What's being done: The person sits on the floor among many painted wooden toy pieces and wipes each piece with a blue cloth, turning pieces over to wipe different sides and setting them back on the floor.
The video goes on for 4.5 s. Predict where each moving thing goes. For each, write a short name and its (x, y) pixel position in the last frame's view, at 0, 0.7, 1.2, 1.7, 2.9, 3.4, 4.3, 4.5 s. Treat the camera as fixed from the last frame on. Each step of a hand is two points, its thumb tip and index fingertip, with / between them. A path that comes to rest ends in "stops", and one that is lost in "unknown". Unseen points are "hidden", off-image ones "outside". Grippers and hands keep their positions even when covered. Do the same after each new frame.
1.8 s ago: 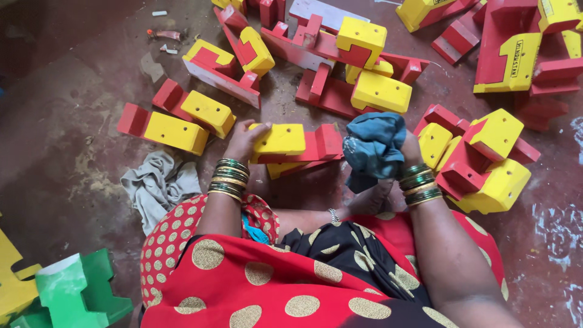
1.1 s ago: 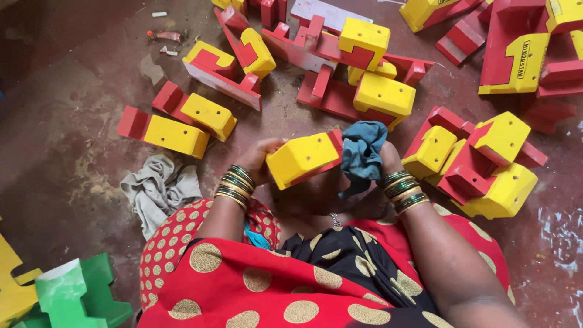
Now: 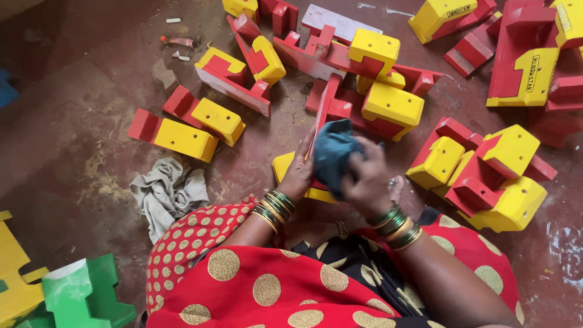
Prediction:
blue cloth: (334, 155) (368, 140) (359, 166) (351, 163) (319, 187) (319, 169) (381, 147) (371, 149)
red and yellow wooden toy truck: (322, 137) (328, 149) (319, 147) (318, 146) (292, 131) (288, 134) (336, 154) (334, 157)
left hand: (323, 155)/(315, 126) (322, 153)/(319, 133) (301, 144)/(315, 143) (299, 141)/(316, 139) (284, 134)/(277, 121) (285, 135)/(279, 119) (318, 147)/(328, 135) (313, 145)/(331, 144)
right hand: (344, 172)/(345, 154) (376, 149)/(372, 135) (369, 168)/(364, 158) (349, 166)/(344, 152) (328, 197)/(316, 183) (328, 189)/(311, 171) (389, 152)/(383, 136) (374, 152)/(380, 135)

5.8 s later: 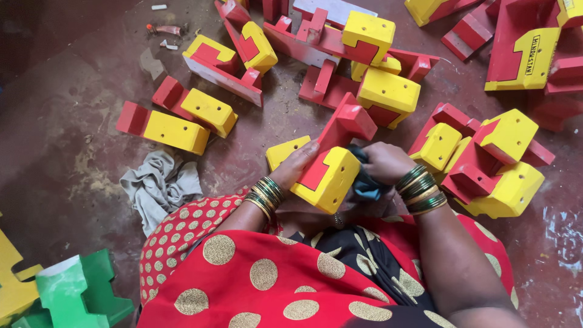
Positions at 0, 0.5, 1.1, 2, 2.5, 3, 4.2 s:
blue cloth: (364, 175) (405, 115) (392, 155) (388, 147) (378, 151) (368, 142) (398, 144)
red and yellow wooden toy truck: (334, 157) (340, 160) (332, 158) (327, 158) (320, 149) (323, 150) (330, 179)
left hand: (315, 145)/(325, 139) (319, 145)/(334, 147) (317, 152)/(327, 141) (312, 162)/(320, 147) (301, 145)/(311, 141) (304, 147)/(314, 144) (318, 172)/(327, 162)
right hand: (357, 167)/(362, 165) (401, 117)/(399, 108) (410, 158)/(392, 152) (401, 138)/(393, 127) (393, 138)/(381, 125) (381, 147)/(370, 135) (420, 137)/(409, 123)

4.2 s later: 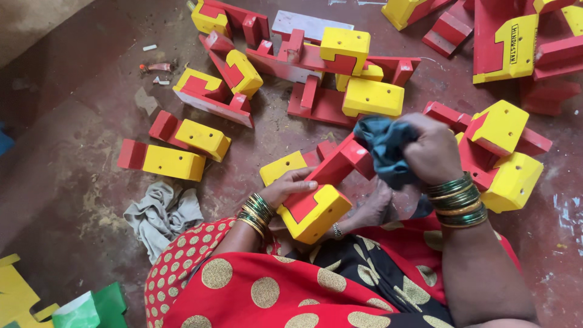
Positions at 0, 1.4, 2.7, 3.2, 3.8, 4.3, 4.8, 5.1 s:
blue cloth: (387, 149) (349, 160) (321, 162) (326, 208) (340, 190) (340, 190) (340, 190) (332, 189)
red and yellow wooden toy truck: (328, 190) (311, 163) (280, 133) (277, 133) (303, 147) (428, 121) (443, 133) (437, 145)
left hand: (314, 185)/(324, 173) (291, 156)/(309, 156) (281, 141)/(272, 127) (267, 137)/(257, 123) (289, 149)/(287, 128) (292, 147)/(297, 132) (300, 146)/(300, 131) (295, 145)/(292, 131)
right hand: (408, 140)/(395, 127) (361, 158)/(355, 149) (343, 172)/(323, 147) (336, 211)/(324, 203) (314, 185)/(326, 128) (428, 136)/(443, 98) (428, 135)/(444, 111) (336, 184)/(359, 143)

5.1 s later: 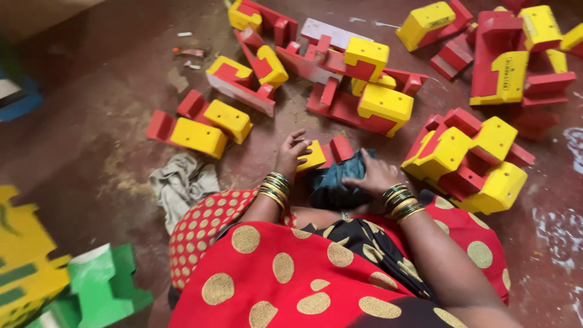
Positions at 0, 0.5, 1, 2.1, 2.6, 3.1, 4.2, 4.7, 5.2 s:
blue cloth: (341, 180) (359, 170) (354, 185) (363, 206) (382, 187) (389, 188) (340, 176) (330, 189) (375, 144)
red and yellow wooden toy truck: (187, 135) (187, 135) (187, 135) (187, 135) (187, 135) (187, 135) (187, 135) (190, 133) (265, 147)
left hand: (310, 138)/(307, 126) (330, 196)/(325, 169) (361, 186)/(334, 155) (360, 187)/(346, 158) (349, 170)/(338, 155) (351, 215)/(345, 207) (246, 126)/(222, 102) (229, 150)/(190, 111) (293, 176)/(263, 123)
right hand: (341, 179)/(365, 146) (364, 147)/(368, 156) (361, 170)/(354, 153) (377, 164)/(368, 153) (371, 174)/(378, 154) (382, 166)/(399, 149) (340, 178)/(349, 158) (335, 195)/(338, 175) (381, 152)/(387, 133)

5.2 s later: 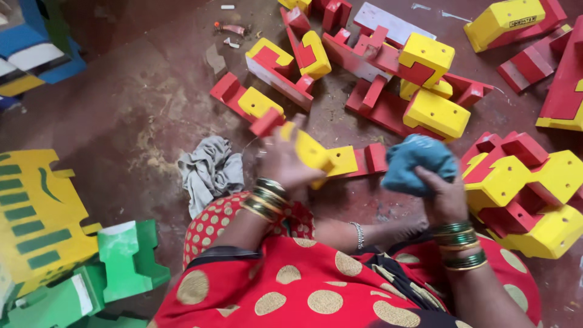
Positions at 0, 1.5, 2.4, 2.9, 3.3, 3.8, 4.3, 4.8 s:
blue cloth: (418, 165) (393, 193) (397, 141) (352, 181) (343, 188) (355, 175) (360, 182) (336, 159)
red and yellow wooden toy truck: (296, 146) (338, 155) (343, 155) (349, 147) (345, 144) (345, 147) (346, 150) (347, 143)
left hand: (320, 178)/(298, 118) (368, 172)/(387, 174) (346, 201)/(318, 148) (342, 192)/(329, 139) (333, 188)/(327, 136) (331, 192)/(327, 138) (326, 191)/(328, 138) (337, 187)/(327, 147)
right hand: (420, 169)/(432, 149) (384, 210)/(397, 167) (380, 148)/(397, 120) (347, 187)/(343, 171) (348, 201)/(333, 180) (353, 183)/(341, 168) (357, 192)/(350, 176) (337, 172)/(325, 152)

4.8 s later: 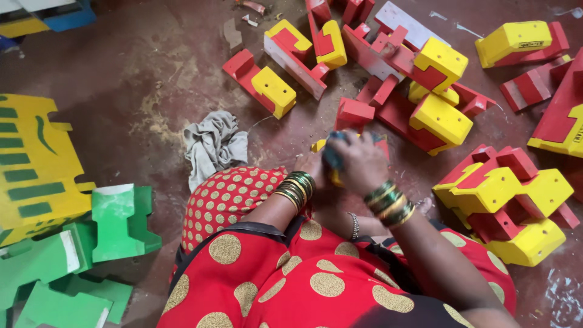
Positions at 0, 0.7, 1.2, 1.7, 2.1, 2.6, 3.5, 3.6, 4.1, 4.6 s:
blue cloth: (341, 149) (354, 142) (375, 173) (379, 171) (381, 169) (360, 157) (399, 146) (401, 143) (375, 159) (377, 140)
red and yellow wooden toy truck: (350, 138) (352, 139) (365, 139) (364, 140) (363, 141) (352, 142) (344, 150) (344, 151) (340, 149) (338, 148)
left hand: (335, 180)/(331, 139) (337, 181)/(335, 130) (352, 184)/(345, 127) (361, 189)/(347, 127) (361, 192)/(343, 134) (349, 191)/(338, 138) (321, 170)/(318, 128) (328, 171)/(319, 130) (329, 165)/(320, 129) (326, 165)/(318, 129)
right hand: (340, 163)/(331, 142) (347, 152)/(339, 134) (369, 183)/(366, 160) (373, 181)/(371, 161) (369, 180)/(372, 158) (351, 169)/(343, 147) (389, 153)/(401, 134) (392, 151)/(405, 131) (373, 172)/(358, 154) (377, 157)/(372, 131)

